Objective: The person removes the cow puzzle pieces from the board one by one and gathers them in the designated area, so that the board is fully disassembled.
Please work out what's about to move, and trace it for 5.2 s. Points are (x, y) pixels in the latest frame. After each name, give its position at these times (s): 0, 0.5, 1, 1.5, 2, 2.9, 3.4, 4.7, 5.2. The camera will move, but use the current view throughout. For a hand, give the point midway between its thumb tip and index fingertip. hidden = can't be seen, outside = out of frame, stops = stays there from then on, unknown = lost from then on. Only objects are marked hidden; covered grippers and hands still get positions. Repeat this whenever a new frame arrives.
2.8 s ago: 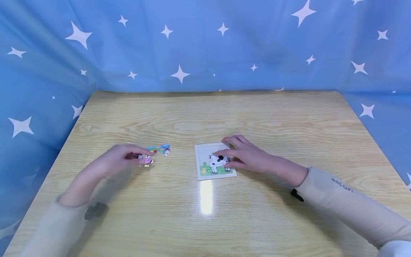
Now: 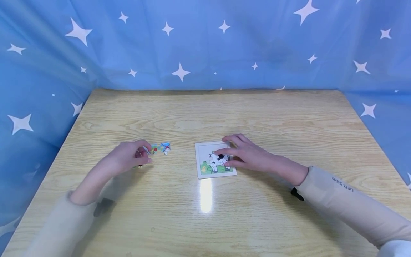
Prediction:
white cow torso puzzle piece: (214, 158) (214, 158) (214, 158) (214, 158) (214, 158) (214, 158) (214, 158) (214, 158) (205, 160)
left hand: (157, 157) (175, 160) (189, 160) (204, 159) (213, 157) (217, 159) (217, 159) (217, 153) (209, 154)

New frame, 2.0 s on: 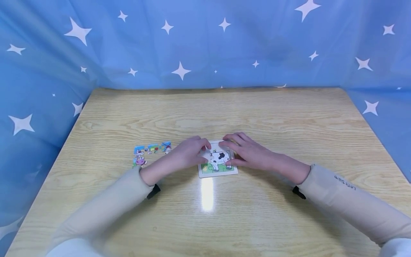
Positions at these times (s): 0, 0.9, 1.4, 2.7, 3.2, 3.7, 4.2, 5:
white cow torso puzzle piece: (216, 156) (216, 156) (215, 157) (215, 157) (206, 159) (193, 161) (180, 163) (162, 162)
left hand: (214, 156) (218, 158) (218, 158) (218, 152) (210, 153) (196, 154) (182, 156) (165, 156)

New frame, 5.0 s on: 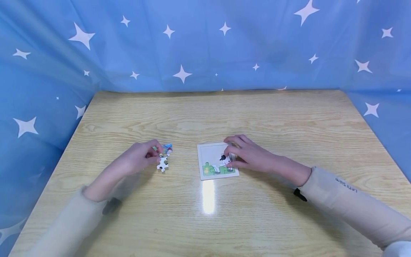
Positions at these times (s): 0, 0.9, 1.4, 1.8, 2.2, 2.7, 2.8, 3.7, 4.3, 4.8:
white cow torso puzzle piece: (163, 163) (153, 163) stops
left hand: (166, 157) (159, 157) (158, 157) (156, 156) (157, 155) (174, 159) (176, 160) (203, 161) (218, 162) (225, 161)

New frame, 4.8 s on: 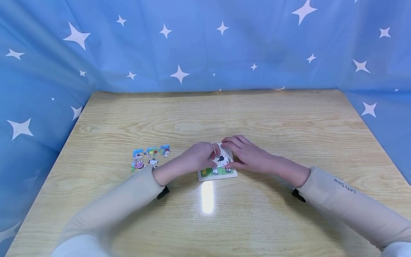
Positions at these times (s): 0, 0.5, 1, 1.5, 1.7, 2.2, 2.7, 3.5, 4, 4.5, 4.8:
black-spotted cow rump puzzle piece: (223, 158) (223, 158) (223, 158) (223, 157) (223, 157) (223, 157) (214, 157) (191, 156) (179, 160) (171, 162) (169, 163)
left hand: (223, 162) (224, 163) (223, 162) (224, 161) (225, 158) (226, 154) (217, 153) (195, 153) (182, 157) (176, 159) (172, 159)

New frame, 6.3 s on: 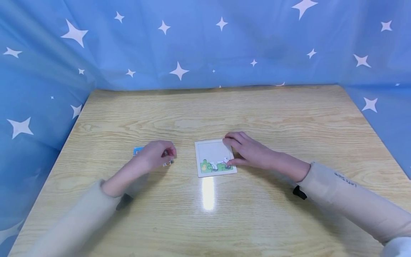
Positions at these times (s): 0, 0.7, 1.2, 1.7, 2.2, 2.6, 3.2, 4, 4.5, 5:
left hand: (178, 159) (198, 165) (206, 167) (211, 170) (211, 170) (211, 170) (211, 169) (209, 170) (209, 168) (208, 163)
right hand: (230, 152) (230, 152) (230, 152) (227, 157) (228, 166) (229, 169) stops

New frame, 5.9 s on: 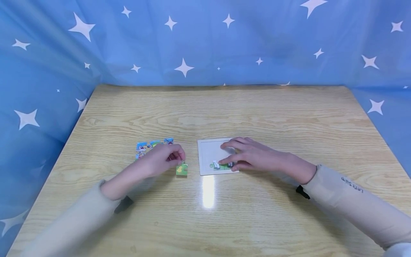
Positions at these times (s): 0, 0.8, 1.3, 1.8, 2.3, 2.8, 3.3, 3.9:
green grass corner puzzle piece: (182, 170) (162, 172) (150, 172) (139, 172) stops
left hand: (186, 163) (167, 165) (155, 165) (145, 165) (142, 165) (142, 163) (145, 161) (163, 164)

